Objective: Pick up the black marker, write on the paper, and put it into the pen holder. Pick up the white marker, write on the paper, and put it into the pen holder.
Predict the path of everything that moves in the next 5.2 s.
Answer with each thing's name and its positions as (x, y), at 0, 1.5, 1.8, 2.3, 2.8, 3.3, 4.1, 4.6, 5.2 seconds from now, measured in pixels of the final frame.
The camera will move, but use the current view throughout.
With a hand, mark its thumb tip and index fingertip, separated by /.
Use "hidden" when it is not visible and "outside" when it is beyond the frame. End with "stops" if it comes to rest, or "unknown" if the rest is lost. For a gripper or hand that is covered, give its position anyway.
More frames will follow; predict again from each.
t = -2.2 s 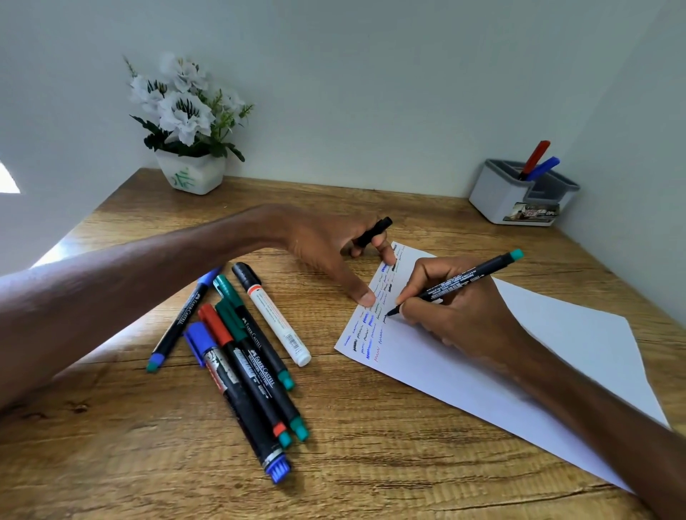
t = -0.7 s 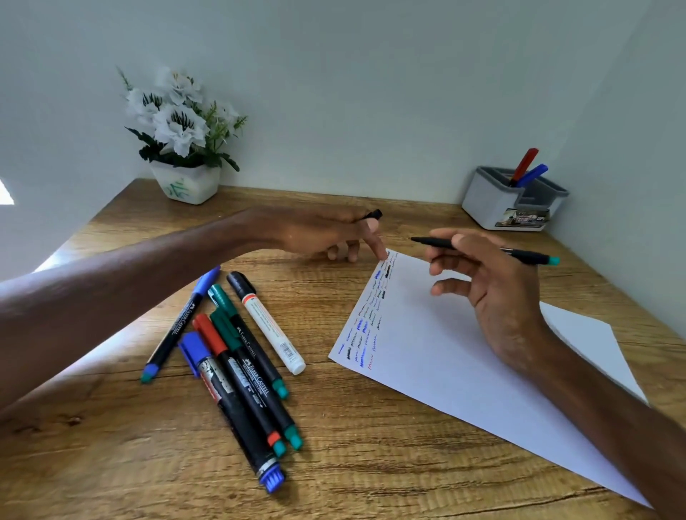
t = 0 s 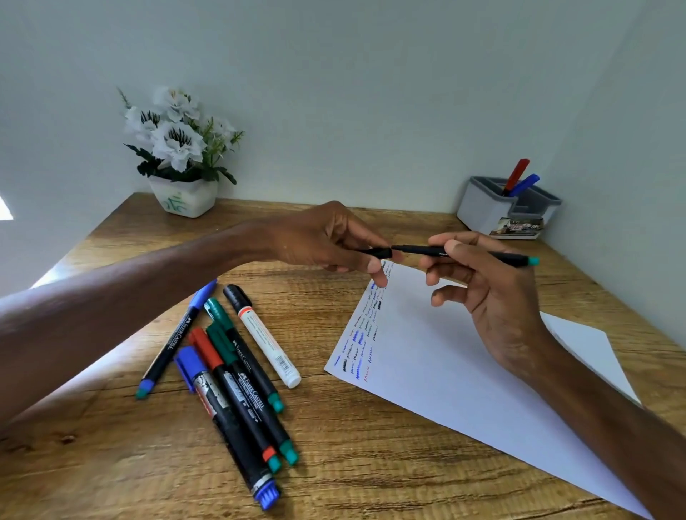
black marker with teal end: (466, 254) (441, 247) (536, 197) (531, 140) (503, 188) stops
slim black marker cap: (375, 253) (423, 209) (566, 164) (548, 111) (504, 187) stops
white marker: (263, 337) (263, 337) (263, 337) (263, 337) (263, 337) (263, 337) (263, 337) (243, 303) (282, 284)
thick black marker cap: (236, 297) (236, 297) (236, 297) (236, 297) (236, 297) (236, 297) (236, 297) (224, 282) (257, 251)
red-capped marker with teal end: (236, 399) (236, 399) (236, 399) (236, 399) (236, 399) (236, 399) (236, 399) (204, 342) (271, 336)
thick blue marker: (225, 425) (225, 425) (225, 425) (225, 425) (225, 425) (225, 425) (225, 425) (207, 393) (253, 338)
left hand: (371, 263)/(391, 251) (443, 225)/(427, 226) (433, 266)/(425, 246) (421, 279)/(420, 255) (421, 280)/(419, 257) (422, 280)/(418, 257) (286, 251)/(293, 251) (274, 239)/(285, 248) (260, 220)/(276, 236)
right hand: (450, 245)/(433, 241) (443, 253)/(441, 240) (517, 202)/(536, 176) (531, 143)/(551, 92) (533, 160)/(524, 133) (496, 170)/(489, 162) (300, 298)/(291, 271) (146, 410)/(121, 333) (269, 257)/(259, 248)

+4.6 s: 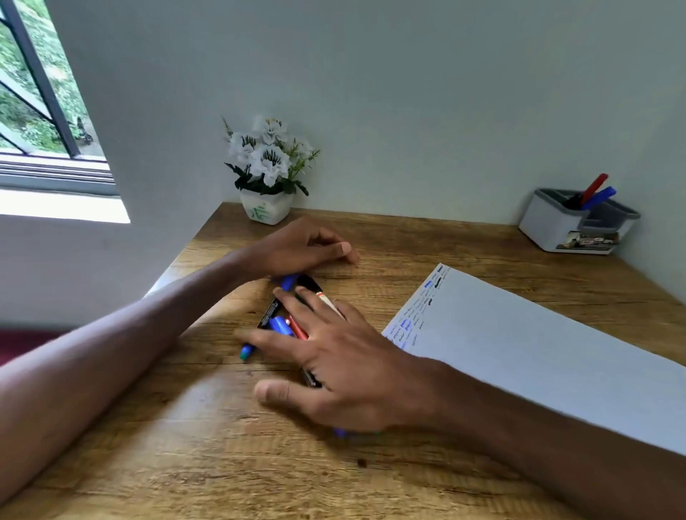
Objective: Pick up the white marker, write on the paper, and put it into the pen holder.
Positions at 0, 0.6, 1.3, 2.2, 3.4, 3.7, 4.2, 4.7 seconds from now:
white marker: (326, 301) (354, 287) (407, 261) (469, 286) (468, 294) (464, 284) (482, 279) (503, 265)
thick black marker cap: (308, 283) (332, 257) (381, 252) (440, 275) (443, 284) (443, 276) (424, 281) (427, 282)
red-capped marker with teal end: (299, 332) (369, 336) stops
thick blue marker: (308, 373) (339, 333) stops
left hand: (346, 246)/(354, 255) (334, 229)/(346, 244) (383, 249)/(391, 240) (431, 271)/(442, 254) (396, 303)/(430, 266) (400, 293)/(431, 257) (429, 283)/(426, 279) (433, 286)/(434, 285)
right hand: (258, 382)/(237, 319) (347, 263)/(336, 255) (397, 259)/(391, 267) (439, 275)/(426, 268) (433, 281)/(428, 273) (427, 276)/(428, 263) (476, 272)/(457, 237) (468, 252)/(452, 260)

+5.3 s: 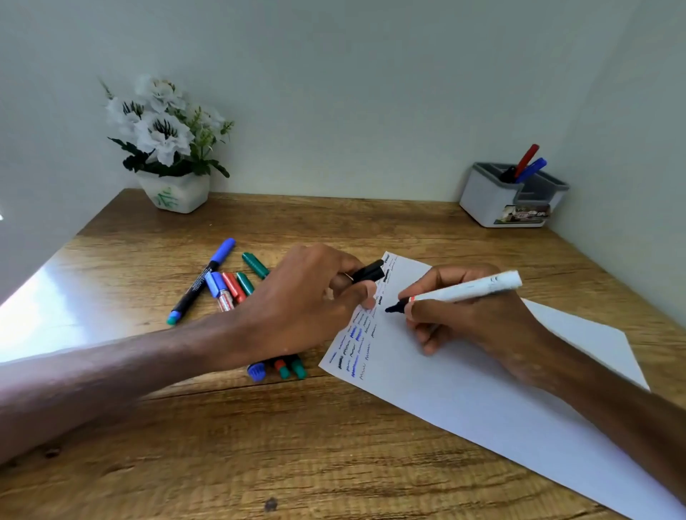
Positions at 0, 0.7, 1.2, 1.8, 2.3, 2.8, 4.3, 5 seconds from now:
white marker: (456, 293) (443, 287) (437, 288) (436, 285) (438, 281) (439, 278) (456, 255) (426, 239)
thick black marker cap: (368, 272) (368, 273) (369, 274) (369, 274) (368, 274) (369, 274) (391, 268) (392, 218)
left hand: (372, 282)/(375, 287) (373, 283)/(377, 275) (374, 282)/(379, 275) (374, 284)/(377, 275) (373, 283)/(379, 276) (373, 285)/(378, 282) (388, 268)/(393, 290) (386, 224)/(395, 212)
right hand: (409, 313)/(405, 307) (396, 311)/(397, 311) (393, 311)/(394, 308) (392, 304)/(393, 306) (389, 300)/(399, 304) (395, 294)/(399, 298) (421, 267)/(419, 271) (437, 253)/(432, 234)

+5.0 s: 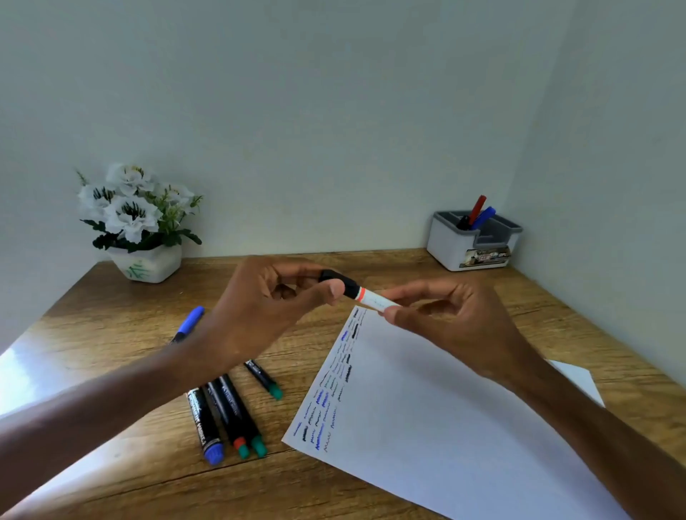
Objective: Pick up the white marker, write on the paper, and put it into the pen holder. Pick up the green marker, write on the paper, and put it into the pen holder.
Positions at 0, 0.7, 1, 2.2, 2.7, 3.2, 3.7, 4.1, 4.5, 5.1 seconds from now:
white marker: (375, 301) (502, 192) (491, 162) (460, 217) stops
thick black marker cap: (341, 284) (529, 154) (509, 131) (463, 213) stops
green marker with black barrel: (255, 370) (255, 370) (255, 370) (255, 370) (255, 370) (255, 370) (255, 370) (289, 341) (338, 309) (353, 339)
green marker cap: (219, 337) (219, 337) (219, 337) (219, 337) (219, 337) (219, 337) (252, 320) (277, 308) (320, 298) (318, 333)
green marker with black barrel: (238, 405) (238, 405) (238, 405) (238, 405) (238, 405) (238, 405) (266, 427) (280, 464) stops
red-capped marker with teal end: (224, 410) (224, 410) (224, 410) (224, 410) (224, 410) (224, 410) (244, 444) (226, 442) stops
thick blue marker: (203, 417) (203, 417) (203, 417) (203, 417) (203, 417) (203, 417) (233, 449) (201, 459) stops
thin blue marker with teal end: (182, 332) (182, 332) (182, 332) (182, 332) (178, 341) (173, 351) (188, 357) (202, 363) stops
left hand: (338, 289)/(347, 276) (408, 320)/(403, 292) (406, 322)/(400, 296) (407, 320)/(402, 294) (344, 292)/(347, 291) (213, 345)/(245, 323) (277, 323)/(288, 309) (241, 294)/(256, 287) (307, 297)/(311, 274) (319, 340)/(327, 300)
right hand: (391, 311)/(385, 293) (498, 188)/(532, 132) (491, 148)/(511, 110) (485, 190)/(475, 190) (356, 291)/(345, 294) (318, 380)/(308, 330) (298, 349)/(292, 337) (283, 332)/(289, 317) (338, 302)/(322, 317) (327, 336)/(314, 337)

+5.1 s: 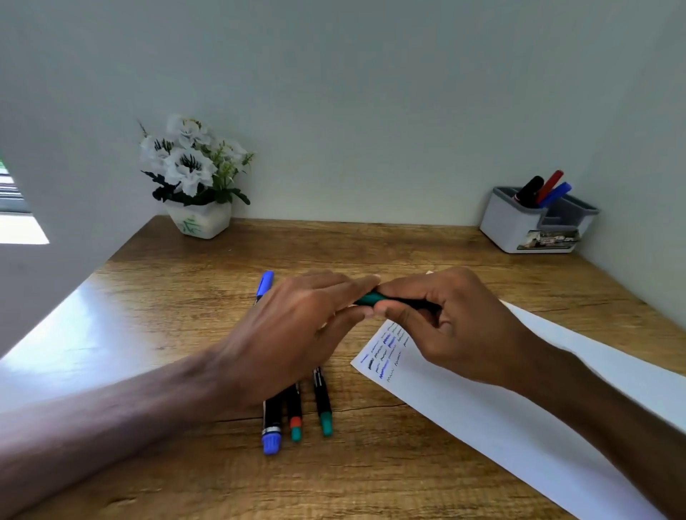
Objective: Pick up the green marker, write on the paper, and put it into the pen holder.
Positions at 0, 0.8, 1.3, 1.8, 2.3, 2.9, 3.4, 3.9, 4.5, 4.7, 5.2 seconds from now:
green marker with black barrel: (416, 306) (456, 256) (460, 268) (491, 307) (487, 320) (485, 321) (486, 319) (487, 317) (486, 314) (507, 301) (484, 301)
green marker cap: (371, 299) (363, 280) (405, 342) (408, 351) (397, 339) (397, 341) (396, 341) (396, 340) (396, 340) (396, 340) (368, 305)
left hand: (372, 306)/(380, 267) (367, 296)/(360, 288) (403, 350)/(398, 345) (410, 365)/(402, 365) (400, 353)/(397, 346) (400, 355)/(397, 346) (401, 354)/(395, 348) (400, 355)/(398, 346) (401, 355)/(393, 350) (398, 354)/(393, 348) (371, 319)/(378, 288)
right hand: (378, 303)/(363, 304) (452, 252)/(428, 225) (420, 258)/(402, 264) (436, 325)/(432, 325) (436, 340)/(433, 344) (432, 338)/(431, 342) (434, 333)/(432, 337) (435, 329)/(434, 333) (437, 323)/(433, 329) (449, 307)/(444, 307) (466, 287)/(429, 286)

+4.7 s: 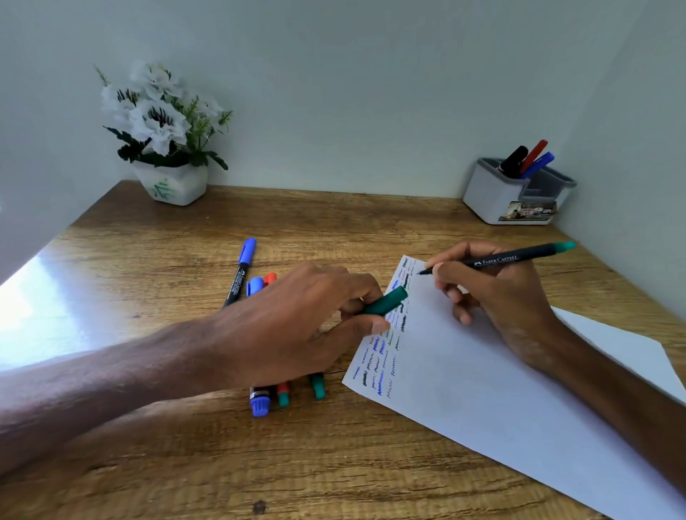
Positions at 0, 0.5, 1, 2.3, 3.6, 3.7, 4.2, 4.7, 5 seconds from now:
green marker with black barrel: (497, 259) (481, 254) (481, 260) (463, 257) (654, 108) (647, 121) (585, 168) (606, 164) (628, 159)
green marker cap: (385, 302) (357, 266) (354, 267) (428, 237) outside outside (591, 160) (613, 156) (637, 152)
left hand: (387, 315)/(382, 311) (360, 282)/(366, 253) (356, 282)/(362, 250) (405, 247)/(408, 225) (453, 268)/(443, 242) (452, 269)/(442, 243) (453, 263)/(446, 241) (449, 265)/(444, 244) (379, 223)/(381, 225)
right hand: (436, 272)/(430, 272) (455, 249)/(419, 249) (454, 259)/(427, 260) (443, 270)/(439, 251) (668, 96)/outside (654, 109)/(677, 79) (593, 163)/(589, 149) (572, 176)/(543, 157) (396, 253)/(377, 258)

